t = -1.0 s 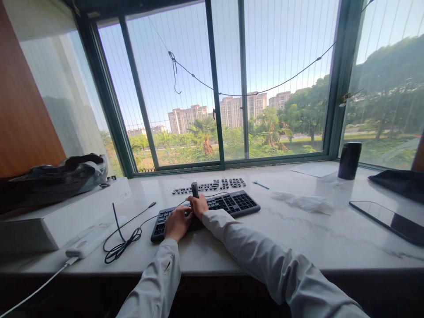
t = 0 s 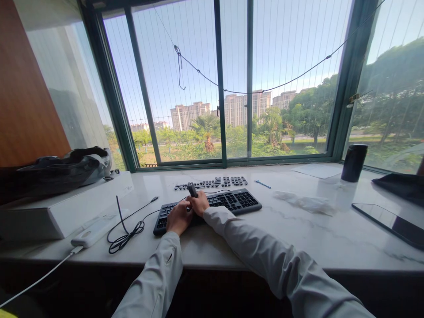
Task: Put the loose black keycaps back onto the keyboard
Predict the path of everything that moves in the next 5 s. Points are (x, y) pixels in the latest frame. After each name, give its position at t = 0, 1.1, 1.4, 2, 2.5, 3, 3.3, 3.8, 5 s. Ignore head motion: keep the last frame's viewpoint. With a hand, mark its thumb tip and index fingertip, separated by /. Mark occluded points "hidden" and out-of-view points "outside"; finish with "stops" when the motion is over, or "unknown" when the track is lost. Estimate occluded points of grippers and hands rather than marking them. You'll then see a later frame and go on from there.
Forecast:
small black handheld tool: hidden (196, 198) (196, 198) (199, 195) (201, 193) (210, 175) (205, 170) (199, 173) (199, 176)
left hand: (194, 208)/(193, 207) (185, 200)/(187, 199) (186, 200)/(187, 198) (190, 200)/(189, 197) (188, 198)/(188, 198) (199, 203)/(197, 208) stops

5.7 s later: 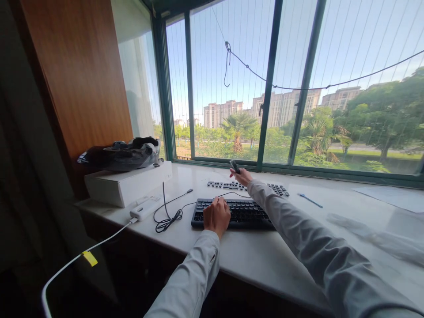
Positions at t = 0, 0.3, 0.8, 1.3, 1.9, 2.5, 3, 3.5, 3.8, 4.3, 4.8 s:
small black handheld tool: (235, 167) (247, 174) (248, 184) (244, 186) (246, 187) (245, 188) (239, 186) (237, 186) (236, 187) (232, 188) (231, 188)
right hand: (229, 170)/(230, 177) (237, 173)/(235, 182) (238, 180)/(237, 190) (234, 183)/(233, 193) (237, 182)/(234, 193) (235, 182)/(238, 195) (230, 182)/(234, 195) unknown

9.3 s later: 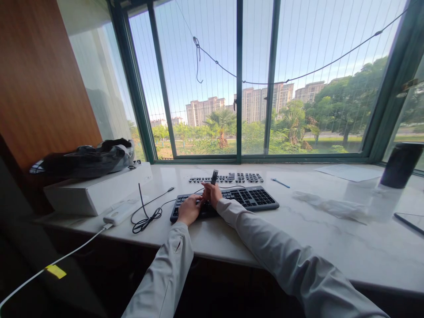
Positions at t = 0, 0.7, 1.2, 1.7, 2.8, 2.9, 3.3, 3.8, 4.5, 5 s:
small black handheld tool: (214, 178) (227, 178) (226, 175) (208, 187) stops
left hand: (203, 200)/(203, 199) (207, 203)/(207, 196) (203, 197)/(202, 195) (201, 197)/(200, 193) (197, 196)/(197, 187) (197, 196)/(197, 187) (196, 195)/(197, 186) (197, 194)/(197, 188) (197, 194)/(196, 190) (198, 194)/(198, 192)
right hand: (203, 182)/(212, 189) (214, 177)/(220, 187) (213, 175)/(219, 185) (202, 190)/(205, 189) (199, 195)/(203, 191) (200, 195)/(203, 191) (200, 196)/(202, 190) (200, 195)/(202, 189) (200, 194)/(203, 190) (200, 194)/(204, 192)

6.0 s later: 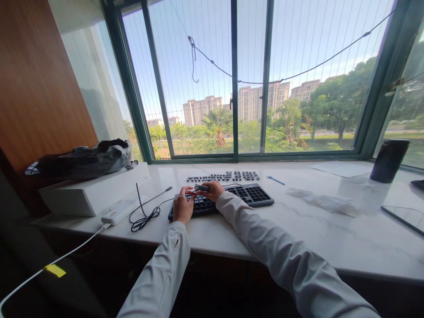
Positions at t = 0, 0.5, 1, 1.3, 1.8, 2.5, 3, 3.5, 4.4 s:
small black handheld tool: (201, 187) (203, 187) (203, 187) (202, 187) (203, 187) (202, 188) (203, 188) (204, 190) (214, 165)
left hand: (196, 194)/(193, 189) (195, 195)/(193, 189) (193, 195)/(193, 188) (194, 195)/(193, 188) (195, 195)/(192, 188) (195, 195)/(192, 188) (194, 195)/(193, 189) (193, 195)/(194, 189) (209, 198)/(208, 208)
right hand: (196, 194)/(200, 193) (196, 193)/(199, 191) (197, 194)/(197, 190) (196, 194)/(198, 190) (196, 194)/(199, 191) (196, 195)/(197, 191) (196, 194)/(201, 191) (202, 193)/(200, 187) (213, 169)/(218, 168)

